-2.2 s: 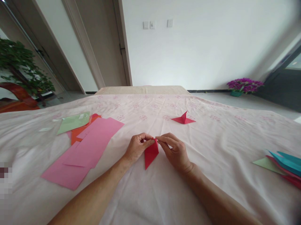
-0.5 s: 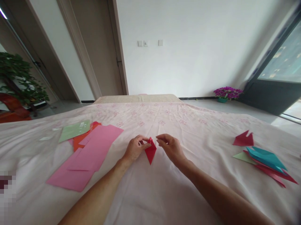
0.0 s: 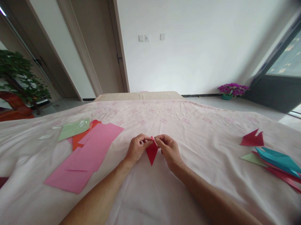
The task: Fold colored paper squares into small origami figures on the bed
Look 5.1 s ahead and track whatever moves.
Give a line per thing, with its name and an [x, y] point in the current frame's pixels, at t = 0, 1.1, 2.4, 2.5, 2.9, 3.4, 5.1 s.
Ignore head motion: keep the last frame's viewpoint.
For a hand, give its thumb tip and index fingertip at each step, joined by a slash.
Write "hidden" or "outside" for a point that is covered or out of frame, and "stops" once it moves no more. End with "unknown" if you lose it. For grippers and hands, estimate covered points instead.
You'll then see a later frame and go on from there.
bright red origami figure: [152, 151] [151, 151] [151, 150] [151, 150] [150, 150] [158, 140] [178, 120]
left hand: [153, 140]/[152, 141] [152, 141]/[152, 142] [151, 141]/[151, 141] [151, 141]/[151, 141] [152, 140]/[151, 140] [141, 134]/[144, 133] [144, 140]/[147, 138]
right hand: [156, 137]/[155, 141] [156, 141]/[154, 141] [160, 139]/[158, 140] [158, 142]/[157, 140] [154, 147]/[152, 144] [164, 138]/[162, 139] [191, 137]/[193, 134]

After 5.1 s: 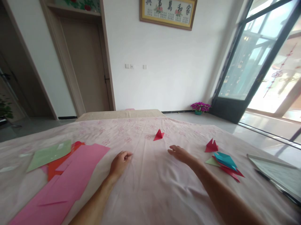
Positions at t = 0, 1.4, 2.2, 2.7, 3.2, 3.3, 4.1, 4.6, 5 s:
bright red origami figure: [159, 135] [159, 135] [159, 135] [133, 158] [126, 169] [126, 168] stops
left hand: [130, 157]/[133, 155] [110, 204]/[116, 188] [110, 197]/[117, 185] [130, 155]/[128, 148] [129, 158]/[128, 158] [128, 157]/[128, 158] [128, 154]/[127, 155] stops
right hand: [170, 149]/[171, 146] [166, 176]/[168, 164] [162, 136]/[164, 134] [138, 154]/[137, 156] [132, 161]/[130, 161] [133, 159]/[130, 156] [131, 155]/[127, 152] stops

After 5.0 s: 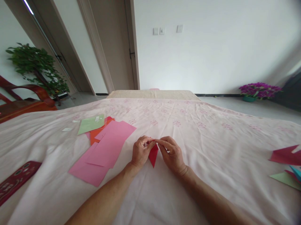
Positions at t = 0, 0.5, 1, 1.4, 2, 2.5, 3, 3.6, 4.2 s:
right hand: [160, 144]/[154, 140] [161, 146]/[154, 142] [160, 143]/[157, 141] [159, 143]/[156, 142] [160, 143]/[157, 143] [160, 142]/[157, 143] [160, 143]/[158, 145] stops

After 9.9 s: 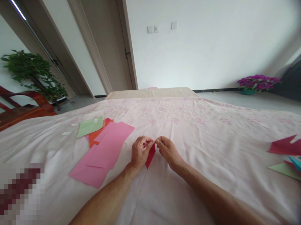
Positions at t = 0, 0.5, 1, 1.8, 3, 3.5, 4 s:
bright red origami figure: [150, 154] [150, 153] [150, 154] [150, 154] [181, 120] [181, 120] hidden
left hand: [153, 141]/[152, 142] [151, 138]/[151, 140] [152, 139]/[152, 141] [150, 138]/[151, 138] [146, 136]/[147, 135] stops
right hand: [156, 140]/[158, 146] [157, 138]/[155, 141] [157, 139]/[155, 141] [158, 151]/[155, 148] [185, 122]/[188, 120] [184, 121]/[187, 121] unknown

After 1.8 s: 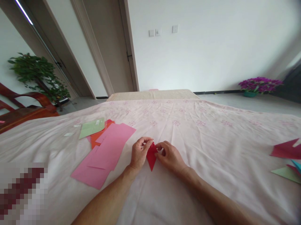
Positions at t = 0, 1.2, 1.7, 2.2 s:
bright red origami figure: [151, 156] [182, 122] [182, 122] hidden
right hand: [159, 153]/[156, 150] [186, 124]/[189, 123] [185, 124]/[188, 123] unknown

